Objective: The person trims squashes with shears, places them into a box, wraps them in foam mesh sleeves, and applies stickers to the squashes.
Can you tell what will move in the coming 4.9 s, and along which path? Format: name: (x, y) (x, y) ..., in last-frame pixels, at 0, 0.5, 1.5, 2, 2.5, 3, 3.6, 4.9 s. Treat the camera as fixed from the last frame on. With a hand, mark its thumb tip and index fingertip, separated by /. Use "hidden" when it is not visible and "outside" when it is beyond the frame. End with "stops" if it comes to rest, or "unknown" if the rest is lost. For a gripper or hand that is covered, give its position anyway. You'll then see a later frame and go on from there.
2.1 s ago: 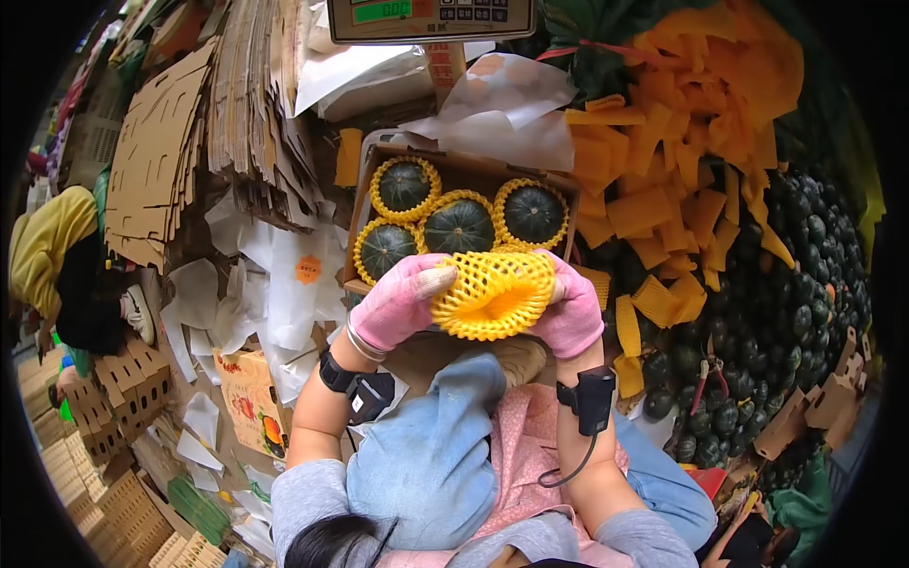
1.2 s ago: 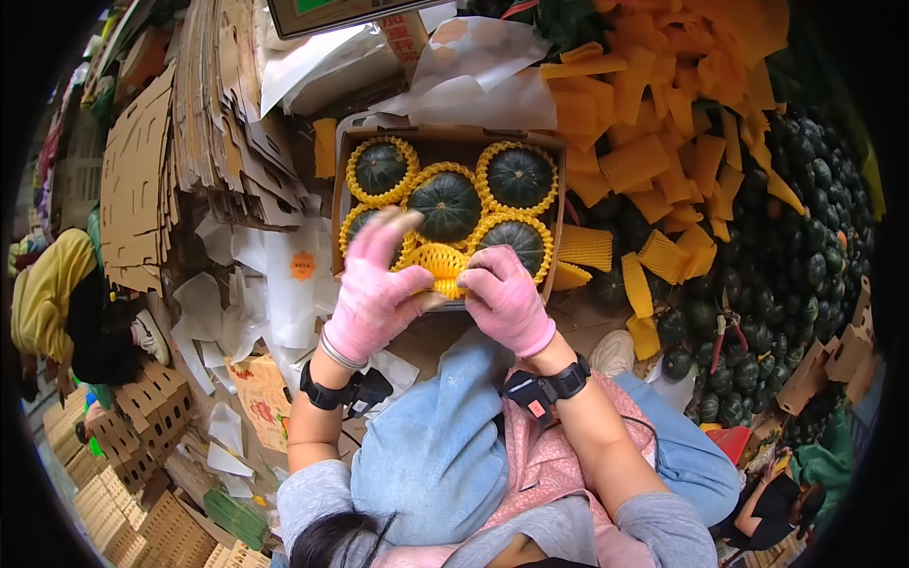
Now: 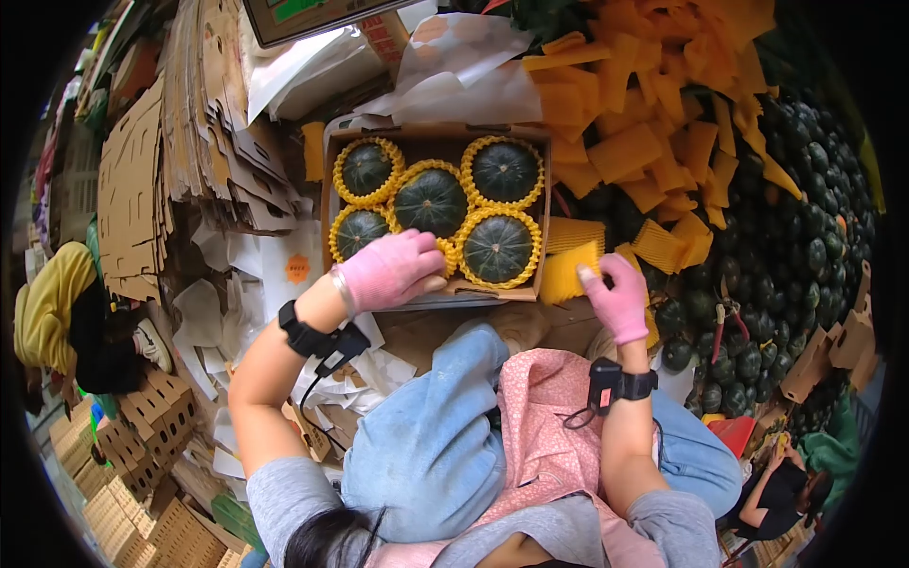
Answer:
yellow foam mesh sleeve: (445, 257) (437, 260) (423, 268) stops
yellow foam mesh sleeve: (570, 273) (449, 241) (401, 199) (414, 158) (427, 149) stops
white sticker backing sheet: (291, 277) (291, 277) (291, 277) (291, 277) (291, 277) (291, 277) (230, 325) (226, 313)
orange sticker: (297, 267) (297, 267) (297, 267) (297, 267) (297, 267) (297, 267) (238, 333) (452, 227)
left hand: (432, 280)/(433, 270) (446, 235)/(460, 234) (401, 211)/(373, 173) (462, 316)/(458, 286) (446, 282)/(452, 274) (296, 262)/(255, 259) (222, 345)/(225, 344) (201, 372)/(200, 367)
right hand: (582, 272)/(597, 277) (443, 272)/(443, 233) (418, 208)/(425, 159) (440, 165)/(429, 141) (447, 141)/(446, 137) (452, 164)/(405, 131) (460, 196)/(452, 163) (456, 226)/(457, 166)

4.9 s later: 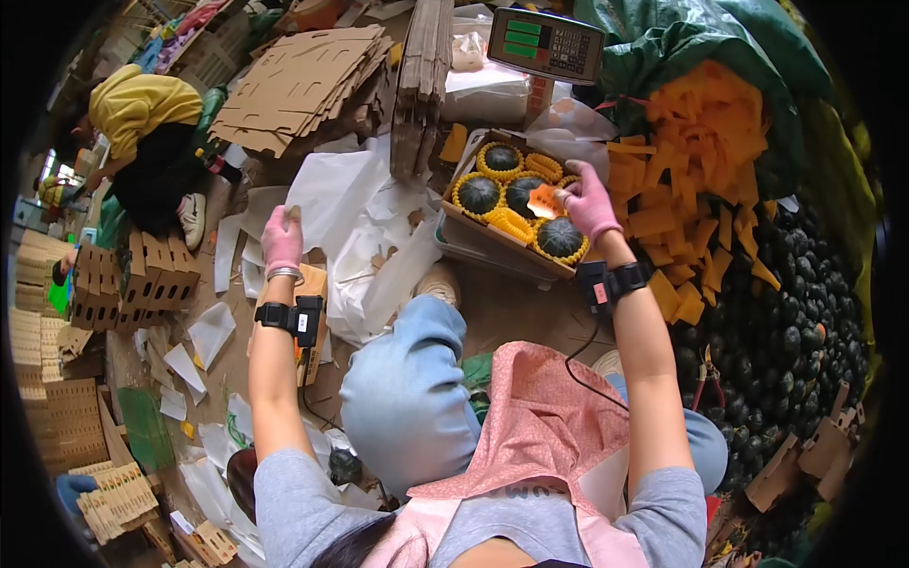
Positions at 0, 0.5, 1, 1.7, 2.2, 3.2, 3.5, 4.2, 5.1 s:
white sticker backing sheet: (334, 195) (355, 199) (355, 199) hidden hidden hidden hidden hidden hidden
orange sticker: (545, 202) (533, 197) hidden hidden hidden (522, 191) (519, 194) hidden (527, 186)
white sheet of orange stickers: (402, 345) (402, 345) (402, 345) (402, 345) (402, 345) (398, 338) (356, 236) (482, 220) (539, 217)
left hand: (299, 205)/(290, 208) (352, 231)/(350, 208) (387, 277)/(361, 241) (334, 211)/(317, 194) (332, 300)/(331, 326) (369, 329)/(358, 329) (335, 201)/(337, 199) (465, 188)/(427, 157) (491, 217)/(505, 183)
right hand: (557, 189)/(567, 162) (537, 189)/(550, 175) (519, 195)/(523, 191) (521, 200)/(521, 192) (518, 209)/(518, 190) (519, 207)/(520, 196) (524, 210)/(526, 198) (514, 200)/(523, 177) (563, 249)/(573, 216)

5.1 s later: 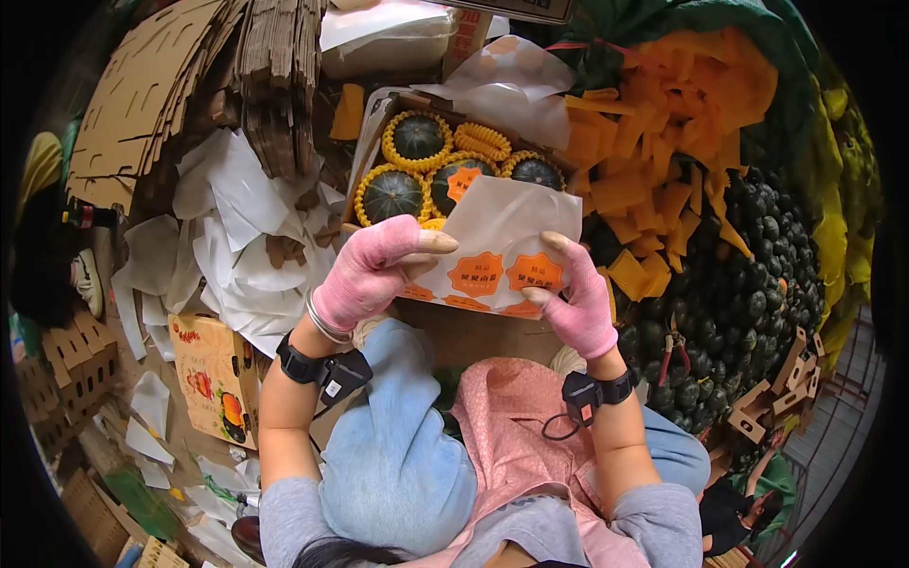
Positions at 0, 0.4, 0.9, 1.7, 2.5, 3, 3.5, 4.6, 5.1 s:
white sheet of orange stickers: (497, 253) (483, 286) (460, 302) (459, 324) (379, 305) (383, 325) (355, 287) (368, 303) (364, 280)
orange sticker: hidden hidden (509, 294) (517, 241) (506, 243) stops
orange sticker: hidden hidden (462, 290) (458, 300) (399, 211) (387, 194) stops
orange sticker: hidden hidden hidden hidden hidden hidden hidden (415, 257) (419, 233)
orange sticker: hidden hidden hidden hidden hidden hidden hidden (360, 270) (349, 244)
left hand: (426, 272)/(441, 216) (420, 294)/(427, 274) (433, 288)/(431, 272) (438, 289)/(437, 279) (362, 259)/(355, 251) (381, 272)/(372, 267) (306, 249)/(310, 252) (325, 272)/(324, 270) (323, 238)/(307, 254)
right hand: (531, 289)/(544, 241) (533, 296)/(542, 278) (521, 309)/(518, 282) (519, 243)/(535, 215) (417, 205)/(425, 177) (407, 197)/(400, 180) (422, 305)/(421, 222) (444, 258)/(426, 232) (439, 200)/(428, 185)

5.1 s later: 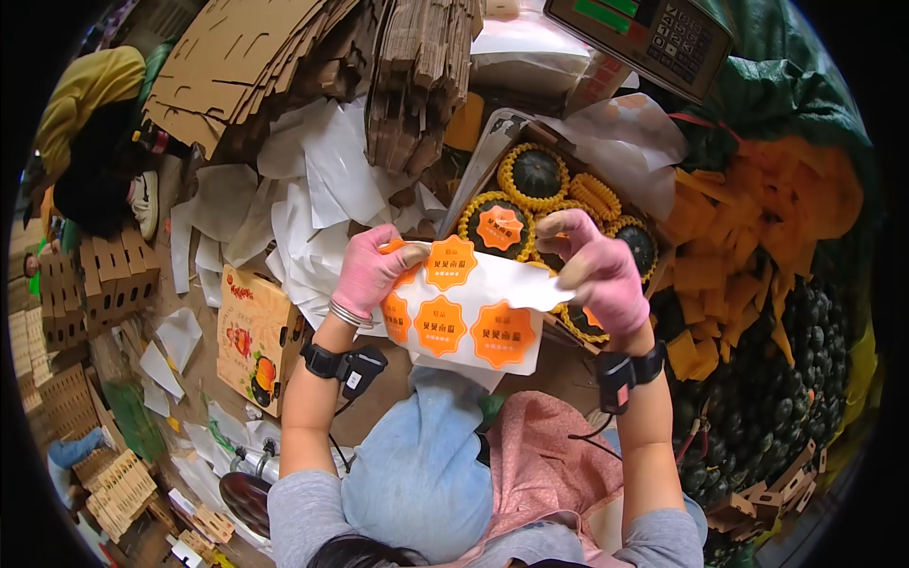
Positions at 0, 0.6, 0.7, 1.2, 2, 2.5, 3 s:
white sheet of orange stickers: (462, 310) (459, 304) (453, 307) (469, 355) (484, 348) (461, 350) (471, 368)
orange sticker: (540, 290) (535, 164) stops
orange sticker: (449, 264) (458, 276) (449, 279) (479, 342) (634, 247) stops
left hand: (425, 251)/(403, 260) (412, 275)/(416, 266) (401, 279)/(405, 270) (441, 306)/(445, 302) (460, 314)/(459, 311) (480, 309)/(473, 299) (474, 336)/(467, 319)
right hand: (560, 257)/(556, 241) (542, 164)/(553, 146) (543, 168)/(542, 150) (512, 361)/(505, 344) (638, 260)/(643, 245) (529, 192)/(530, 152) (512, 363)/(509, 313)

